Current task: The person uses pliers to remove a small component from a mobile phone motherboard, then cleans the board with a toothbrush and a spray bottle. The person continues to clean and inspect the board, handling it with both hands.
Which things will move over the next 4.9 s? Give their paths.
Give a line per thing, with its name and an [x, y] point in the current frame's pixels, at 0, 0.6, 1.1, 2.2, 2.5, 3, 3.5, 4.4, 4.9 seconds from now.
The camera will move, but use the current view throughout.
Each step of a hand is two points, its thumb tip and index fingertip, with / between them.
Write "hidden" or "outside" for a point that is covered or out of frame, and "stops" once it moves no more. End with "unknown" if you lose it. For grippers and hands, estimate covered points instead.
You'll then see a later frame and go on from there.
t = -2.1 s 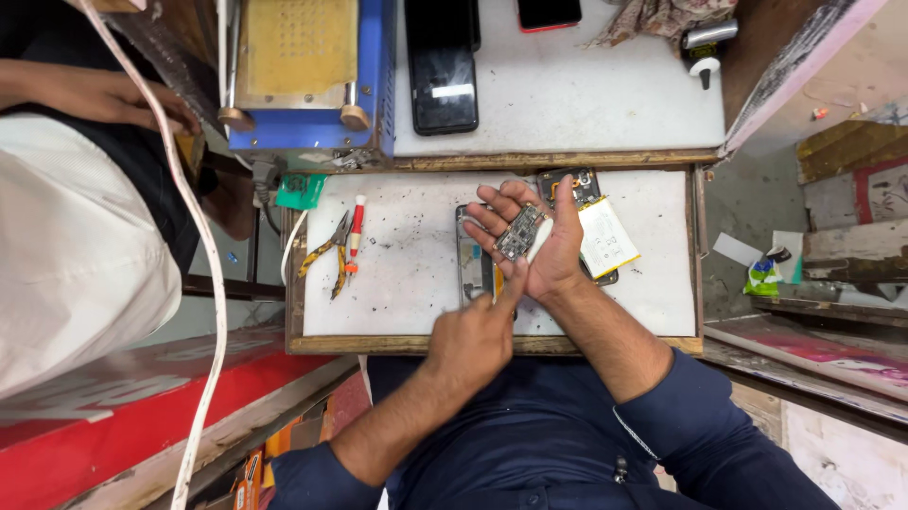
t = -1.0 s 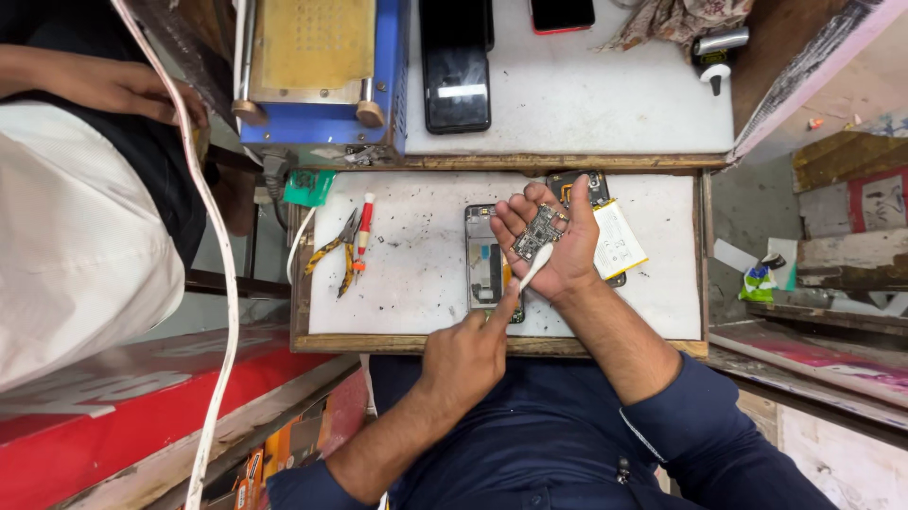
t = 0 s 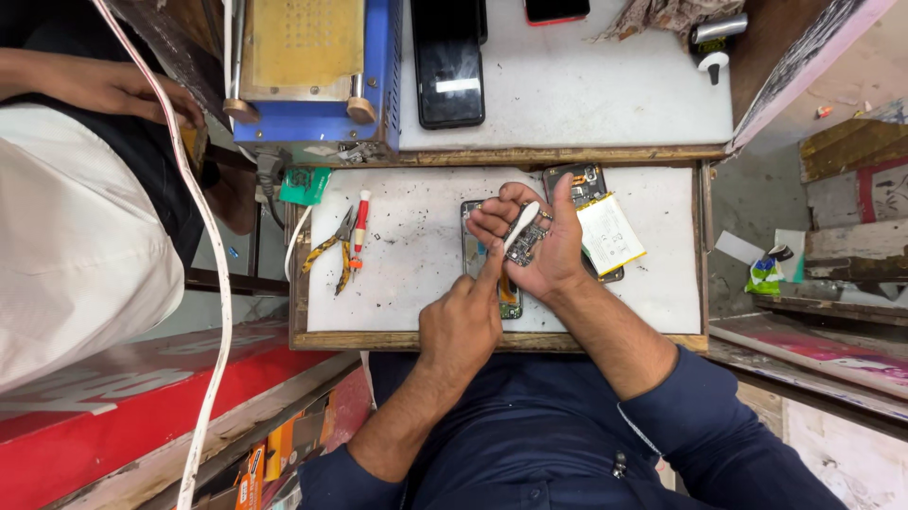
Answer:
phone motherboard: [528, 239] [539, 225] [523, 241] [477, 250] [467, 249] [466, 222] [469, 217] [495, 252] [501, 252]
white toothbrush: [504, 248] [494, 272] [499, 253] [392, 250] stops
white phone battery with yellow edges: [610, 234] [610, 234] [610, 234] [610, 234] [610, 234] [610, 234] [610, 234] [614, 233] [690, 236]
left hand: [494, 295]/[499, 248] [487, 308]/[487, 261] [487, 301]/[489, 251] [465, 255]/[463, 231] [461, 263]/[447, 223] [442, 234]/[437, 209] [449, 238]/[447, 204] [481, 255]/[480, 233] [495, 264]/[491, 237]
right hand: [575, 174]/[512, 195] [591, 166]/[526, 182] [568, 180]/[509, 197] [501, 209]/[471, 213] [477, 229]/[470, 217] [494, 229]/[489, 189] [492, 226]/[493, 184] [597, 251]/[616, 187] [689, 214]/[704, 165]

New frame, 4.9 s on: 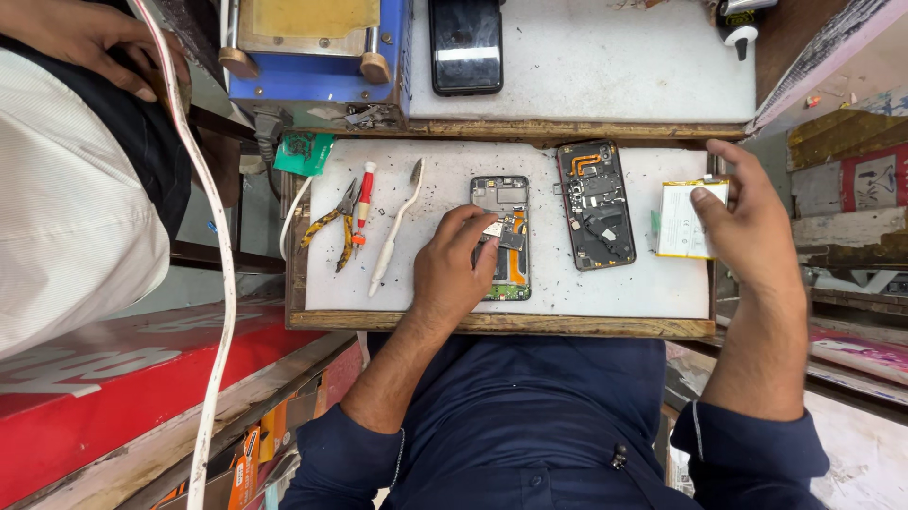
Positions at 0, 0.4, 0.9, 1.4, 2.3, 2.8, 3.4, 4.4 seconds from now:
phone motherboard: [501, 232] [505, 230] [489, 225] [591, 147] [570, 146] [547, 172] [553, 182] [552, 184]
left hand: [494, 244]/[491, 216] [490, 246]/[495, 220] [477, 233]/[472, 211] [480, 237]/[481, 222] [523, 178]/[519, 175] [511, 179]/[510, 159] [531, 193]/[530, 175] [524, 193]/[527, 166]
right hand: [690, 198]/[708, 149] [672, 194]/[686, 158] [508, 236]/[500, 209] [600, 161]/[589, 137] [566, 145]/[578, 134] [544, 172]/[542, 152] [540, 188]/[540, 164] [547, 188]/[548, 168]

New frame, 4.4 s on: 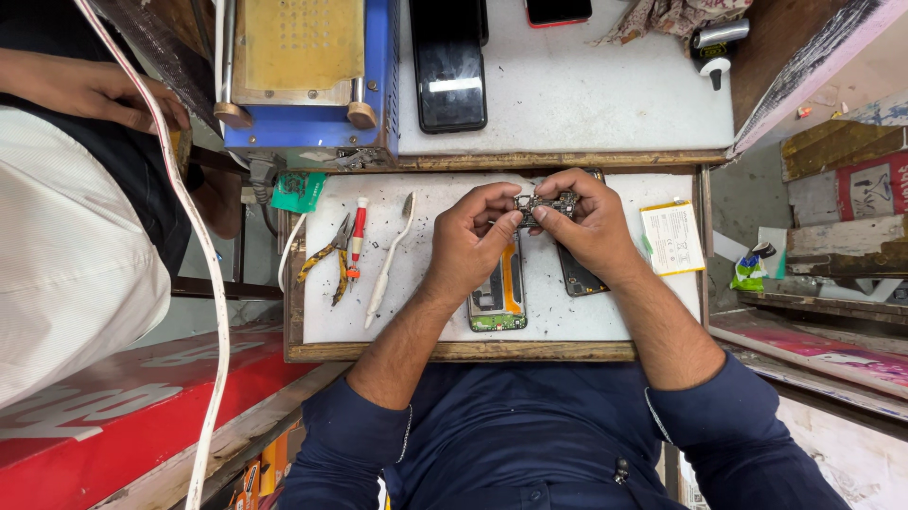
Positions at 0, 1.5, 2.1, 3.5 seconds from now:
phone motherboard: [545, 207] [545, 208] [540, 211] [542, 186]
left hand: [518, 217]/[519, 191] [518, 218]/[517, 196] [509, 216]/[511, 194] [562, 281]/[562, 268]
right hand: [540, 211]/[541, 192] [532, 215]/[533, 198] [527, 216]/[525, 196] [547, 188]/[540, 167]

